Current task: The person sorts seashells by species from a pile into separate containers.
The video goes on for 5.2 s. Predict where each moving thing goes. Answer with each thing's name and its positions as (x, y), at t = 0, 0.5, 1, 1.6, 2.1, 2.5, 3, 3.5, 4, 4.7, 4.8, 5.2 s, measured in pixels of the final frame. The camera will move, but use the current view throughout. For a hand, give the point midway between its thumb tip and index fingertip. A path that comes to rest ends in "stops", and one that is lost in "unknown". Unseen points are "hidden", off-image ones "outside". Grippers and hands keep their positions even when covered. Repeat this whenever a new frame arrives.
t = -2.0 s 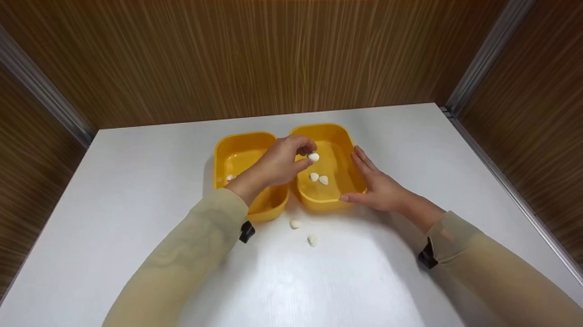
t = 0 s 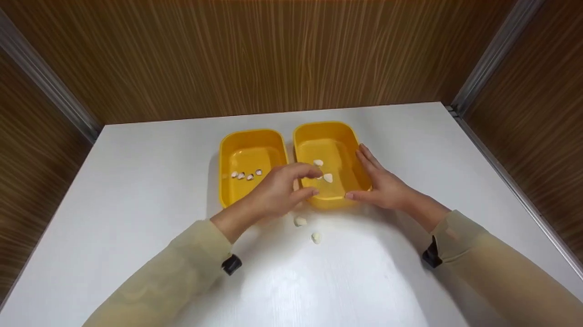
small white seashell: (301, 221) (301, 221) (301, 221) (301, 221) (297, 240) (296, 241) (296, 241) (305, 221) (316, 174) (323, 177) (323, 178) (319, 193)
left hand: (326, 182) (314, 220) (308, 230) (305, 229) (305, 239) (303, 240) (302, 241) (313, 221) (323, 175) (329, 176) stops

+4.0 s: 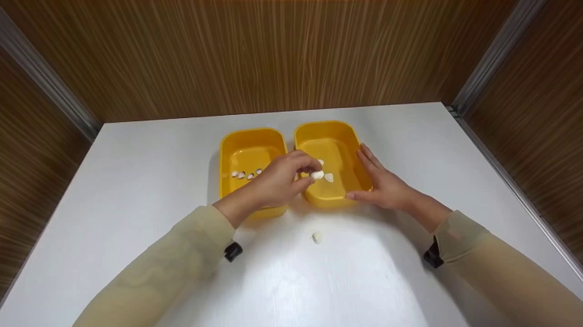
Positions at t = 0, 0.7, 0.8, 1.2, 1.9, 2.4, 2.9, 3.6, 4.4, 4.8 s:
small white seashell: (317, 174) (324, 177) (324, 178) (320, 193) stops
left hand: (324, 175) (330, 176) (329, 175) (330, 172) (328, 214) (322, 236) stops

